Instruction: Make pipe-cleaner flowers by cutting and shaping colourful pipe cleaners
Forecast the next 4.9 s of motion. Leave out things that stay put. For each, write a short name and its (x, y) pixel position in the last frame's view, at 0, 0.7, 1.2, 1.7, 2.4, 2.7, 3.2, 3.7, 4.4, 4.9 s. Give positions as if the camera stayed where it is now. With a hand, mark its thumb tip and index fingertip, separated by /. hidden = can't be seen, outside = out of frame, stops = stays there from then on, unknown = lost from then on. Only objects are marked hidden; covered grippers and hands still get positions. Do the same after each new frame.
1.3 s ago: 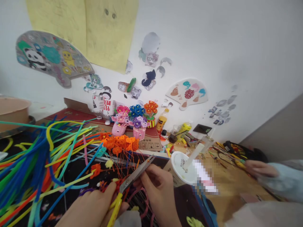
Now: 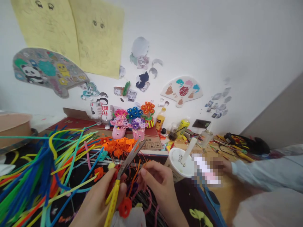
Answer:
scissors with yellow and red handles: (119, 177) (113, 180) (116, 182) (115, 183) (113, 184) (112, 185) (100, 187) (101, 181) (119, 182) (123, 187)
orange pipe-cleaner flower: (125, 206) (129, 189) (128, 192) hidden hidden hidden (108, 208) (106, 215) (131, 197) (133, 192)
left hand: (128, 184)/(125, 177) (124, 181)/(118, 179) (125, 186)/(122, 181) unknown
right hand: (140, 168)/(141, 176) (126, 182)/(129, 187) (128, 179)/(132, 181) (130, 176)/(130, 184) (134, 170)/(135, 180) (136, 169)/(138, 174) (117, 189)/(119, 186) (120, 187)/(119, 189) (137, 175)/(133, 178) (141, 175)/(137, 181)

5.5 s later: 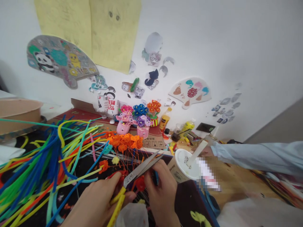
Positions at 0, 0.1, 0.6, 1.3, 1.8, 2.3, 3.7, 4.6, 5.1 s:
scissors with yellow and red handles: (127, 182) (127, 182) (119, 173) (123, 179) (122, 179) (122, 179) (119, 165) (125, 173) (126, 173)
orange pipe-cleaner flower: (140, 183) (140, 183) (139, 182) (140, 191) (141, 190) (140, 189) (133, 185) (140, 182) (139, 181)
left hand: (129, 191)/(125, 194) (130, 191)/(124, 195) (123, 182)/(122, 173) (128, 188)/(122, 191) (129, 190)/(120, 193) (128, 190)/(118, 195) (135, 167)/(130, 168) (128, 180)/(123, 178) (127, 182)/(124, 178)
right hand: (149, 168)/(144, 176) (150, 168)/(144, 174) (147, 168)/(143, 173) (142, 173)/(137, 178) (142, 173)/(137, 176) (142, 173)/(136, 177) (136, 161)/(136, 165) (145, 169)/(140, 171) (147, 168)/(141, 172)

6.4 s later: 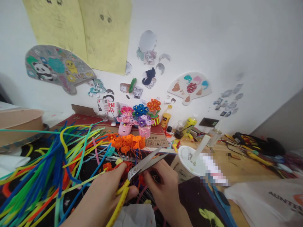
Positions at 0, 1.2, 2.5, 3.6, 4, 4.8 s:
orange pipe-cleaner flower: (142, 180) (142, 176) (145, 174) (145, 172) stops
left hand: (129, 185)/(130, 181) (128, 185)/(127, 183) (133, 185)/(130, 188) (133, 181)/(130, 183) unknown
right hand: (147, 168)/(142, 175) (149, 166)/(144, 171) (151, 165)/(145, 168) (151, 161)/(148, 166) (151, 162)/(148, 166) (151, 164)/(147, 165)

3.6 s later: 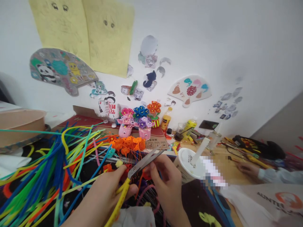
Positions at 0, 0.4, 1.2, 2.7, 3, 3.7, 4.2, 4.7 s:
right hand: (151, 163)/(149, 167) (152, 164)/(149, 168) (152, 166)/(148, 167) (154, 161)/(153, 170) (157, 161)/(155, 170) (156, 161)/(155, 172) (156, 161)/(154, 169) (156, 160)/(155, 168)

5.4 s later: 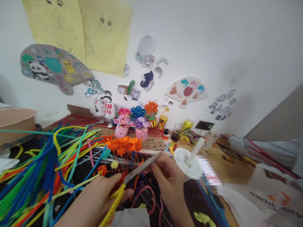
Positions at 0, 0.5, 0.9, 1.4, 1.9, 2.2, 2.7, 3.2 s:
orange pipe-cleaner flower: (141, 173) (142, 173) (142, 173) (142, 171) (143, 169) (144, 166) (145, 173) (144, 174)
left hand: (128, 188)/(122, 197) (126, 191)/(123, 195) (127, 189)/(124, 190) (132, 190)/(122, 197) (131, 190)/(126, 199) (129, 191)/(122, 201) unknown

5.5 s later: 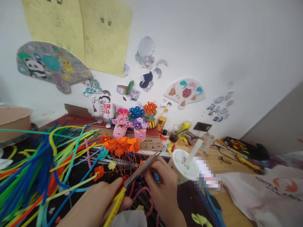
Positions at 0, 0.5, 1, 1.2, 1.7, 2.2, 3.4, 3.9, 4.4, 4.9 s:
orange pipe-cleaner flower: (142, 168) (138, 170) (137, 187) (137, 182) (139, 172) (140, 170) (141, 179) (140, 177) (140, 169) (140, 168)
left hand: (128, 196)/(123, 197) (127, 195)/(123, 197) (126, 203)/(125, 193) (125, 197)/(122, 195) (123, 198)/(118, 198) (123, 195)/(119, 194) (124, 196)/(121, 194) (130, 194)/(125, 197) (127, 195)/(123, 198) (130, 196)/(124, 202)
right hand: (147, 168)/(142, 176) (145, 167)/(145, 169) (146, 171)/(148, 176) (149, 168)/(149, 173) (152, 164)/(150, 171) (152, 163)/(150, 169) (152, 162)/(152, 168) (151, 163)/(149, 168) (152, 163)/(149, 171) (156, 165)/(152, 177)

